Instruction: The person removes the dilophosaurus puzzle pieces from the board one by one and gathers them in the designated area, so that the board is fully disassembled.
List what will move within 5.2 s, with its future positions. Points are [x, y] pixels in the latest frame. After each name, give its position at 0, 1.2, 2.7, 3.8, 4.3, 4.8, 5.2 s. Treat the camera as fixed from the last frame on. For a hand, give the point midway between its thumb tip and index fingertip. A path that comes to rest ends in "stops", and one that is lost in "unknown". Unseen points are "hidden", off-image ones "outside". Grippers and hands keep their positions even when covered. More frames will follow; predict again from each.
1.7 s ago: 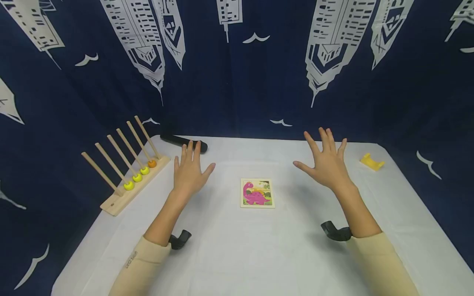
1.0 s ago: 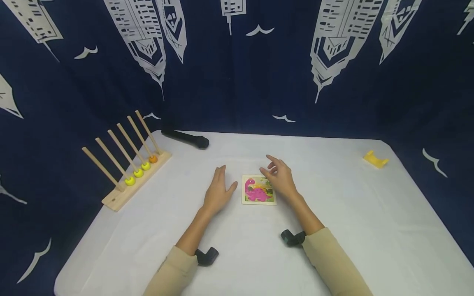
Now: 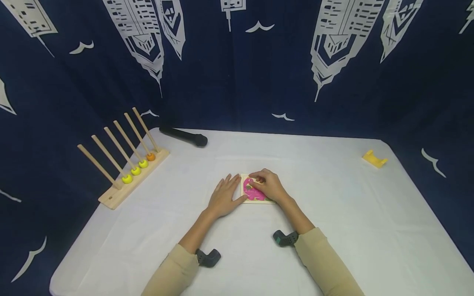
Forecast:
puzzle piece with pink dinosaur head: [249, 181] [248, 180] [249, 180] [278, 169] [301, 177] stops
right hand: [255, 180] [253, 180] [253, 179] [284, 168] [308, 176] [306, 179] [301, 175]

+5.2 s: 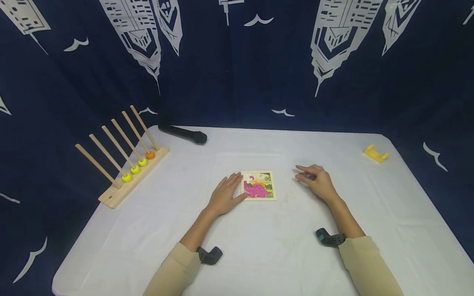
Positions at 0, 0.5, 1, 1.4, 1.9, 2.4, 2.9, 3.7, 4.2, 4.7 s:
cream puzzle piece with pink spot: [258, 177] [258, 177] [258, 177] [258, 177] [258, 177] [258, 177] [258, 176] [258, 176] [260, 173] [297, 169]
right hand: [302, 172] [268, 172] [264, 178] [263, 178] [263, 178] [263, 177] [262, 176] [262, 176] [266, 172] [303, 169]

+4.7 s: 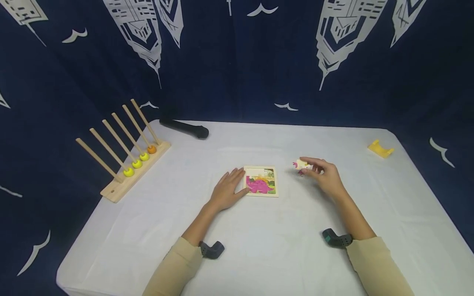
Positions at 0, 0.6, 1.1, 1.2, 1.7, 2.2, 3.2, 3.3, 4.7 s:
cream puzzle piece with pink spot: [300, 164] [319, 171] stops
right hand: [307, 165] [324, 170] [325, 171] [325, 171] [314, 166] [277, 170] [274, 174] stops

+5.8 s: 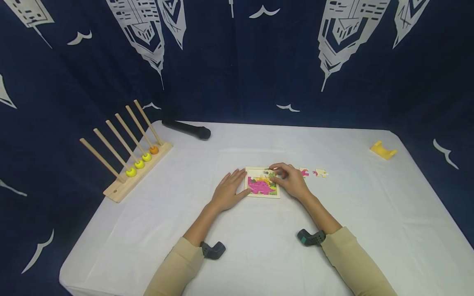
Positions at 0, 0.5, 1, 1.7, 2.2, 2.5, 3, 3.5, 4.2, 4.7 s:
puzzle piece with green foliage: [270, 173] [287, 166] [338, 164] [340, 173] stops
right hand: [276, 173] [293, 166] [343, 162] [348, 173] [349, 173] [343, 168] [293, 165] [261, 177] stops

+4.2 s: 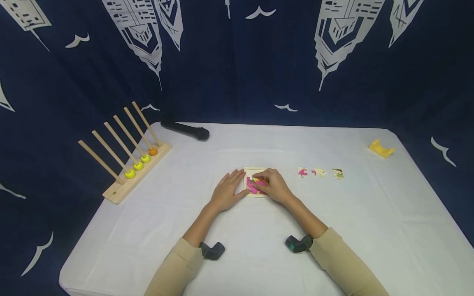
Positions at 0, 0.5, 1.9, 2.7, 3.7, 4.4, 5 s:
puzzle piece with pink dinosaur neck: [252, 182] [252, 182] [252, 180] [255, 175] [305, 184] stops
right hand: [258, 181] [259, 180] [260, 180] [264, 175] [314, 183] [314, 181] [285, 173]

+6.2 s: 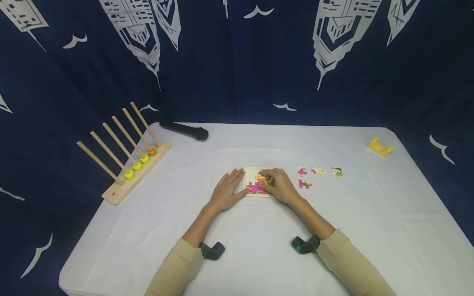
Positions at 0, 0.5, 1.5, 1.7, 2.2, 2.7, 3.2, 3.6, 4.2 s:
pink and orange puzzle piece: [261, 180] [260, 179] [273, 173] [293, 169] [324, 181] [322, 185] stops
right hand: [264, 180] [265, 178] [279, 169] [299, 168] [330, 179] [328, 184] [325, 180] [301, 173] [276, 182]

